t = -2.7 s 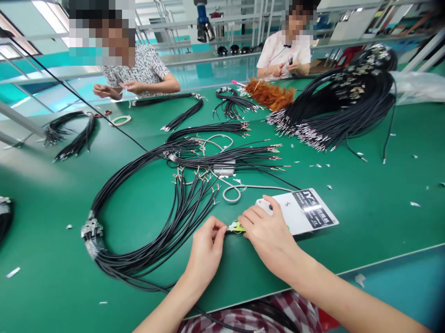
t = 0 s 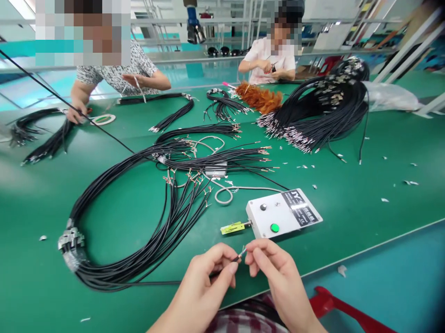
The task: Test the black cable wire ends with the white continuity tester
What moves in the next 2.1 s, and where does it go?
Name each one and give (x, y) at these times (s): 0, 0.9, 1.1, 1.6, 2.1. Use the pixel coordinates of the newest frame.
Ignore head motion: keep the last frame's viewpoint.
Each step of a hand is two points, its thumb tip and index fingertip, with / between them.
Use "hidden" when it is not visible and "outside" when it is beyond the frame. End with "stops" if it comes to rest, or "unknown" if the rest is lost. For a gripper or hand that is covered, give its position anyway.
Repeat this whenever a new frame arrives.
left hand: (237, 261)/(240, 268) (242, 259)/(238, 258) (239, 249)/(235, 258) (230, 251)/(226, 261) (229, 254)/(225, 264)
right hand: (254, 249)/(246, 251) (236, 259)/(237, 265) (234, 256)/(237, 267) (233, 257)/(235, 269) (233, 259)/(233, 271)

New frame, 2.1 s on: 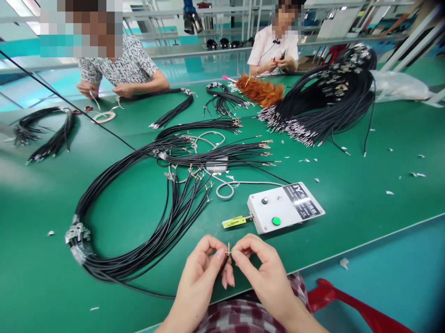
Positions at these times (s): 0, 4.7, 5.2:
red-handled scissors: hidden (351, 174) (379, 231)
right hand: (235, 251)/(235, 263) (390, 173)/(359, 177) (379, 237)/(363, 232)

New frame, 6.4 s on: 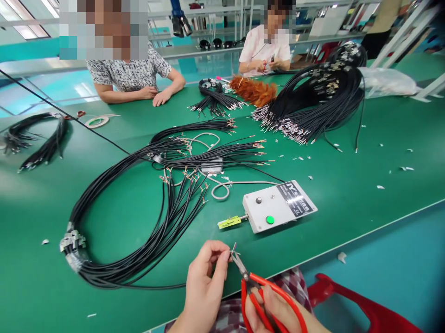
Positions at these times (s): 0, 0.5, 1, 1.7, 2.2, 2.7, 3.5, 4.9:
black cable bundle with taped band: (122, 271) (121, 270) (124, 269) hidden hidden (147, 256) (122, 272) (117, 272)
red-handled scissors: (259, 294) (257, 298) (258, 296) (305, 287) (352, 173) (343, 175) stops
left hand: (227, 251)/(229, 256) (223, 259)/(229, 262) (224, 258)/(233, 261) unknown
right hand: (261, 286)/(246, 331) (259, 284)/outside (256, 284)/(250, 328) (314, 299)/(290, 307) (345, 173)/(348, 176) (321, 206)/(315, 201) (233, 254)/(234, 263) (239, 222)/(231, 217)

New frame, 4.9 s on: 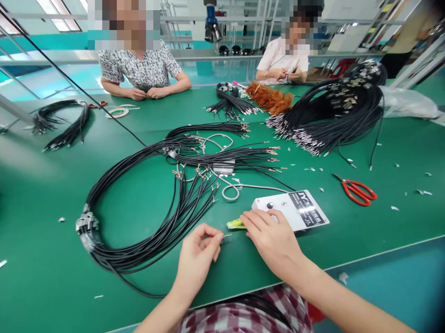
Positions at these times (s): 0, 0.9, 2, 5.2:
black cable bundle with taped band: (189, 158) (189, 158) (189, 158) (167, 159)
left hand: (224, 233)/(218, 241) (228, 224)/(225, 230) (219, 235)/(215, 235) (165, 170)/(168, 159)
right hand: (248, 224)/(240, 218) (246, 221)/(246, 225) (280, 252)/(273, 247) unknown

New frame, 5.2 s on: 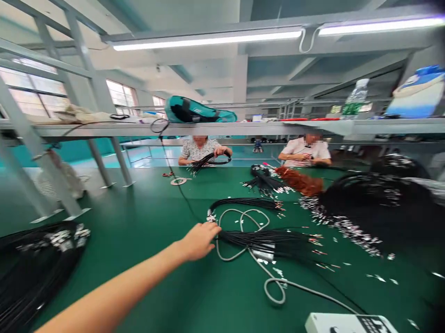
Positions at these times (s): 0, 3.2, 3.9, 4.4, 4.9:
black cable bundle with taped band: (214, 229) (157, 326) (144, 325) (135, 323) (133, 326)
left hand: (214, 243)/(218, 231) (210, 272)/(207, 256) unknown

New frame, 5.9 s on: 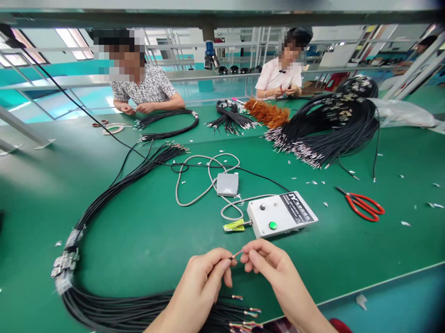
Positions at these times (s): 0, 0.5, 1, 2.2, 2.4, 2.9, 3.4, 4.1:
left hand: (231, 260)/(232, 281) (233, 264)/(233, 278) (229, 262)/(234, 274) (238, 252)/(233, 260) (234, 250)/(228, 259) (236, 248)/(232, 256) (230, 249)/(232, 260) (224, 238)/(221, 246)
right hand: (247, 250)/(242, 255) (246, 249)/(240, 255) (246, 254)/(242, 261) (234, 255)/(234, 267) (232, 254)/(234, 265) (233, 252)/(236, 263) (240, 257)/(238, 255) (224, 218)/(229, 222)

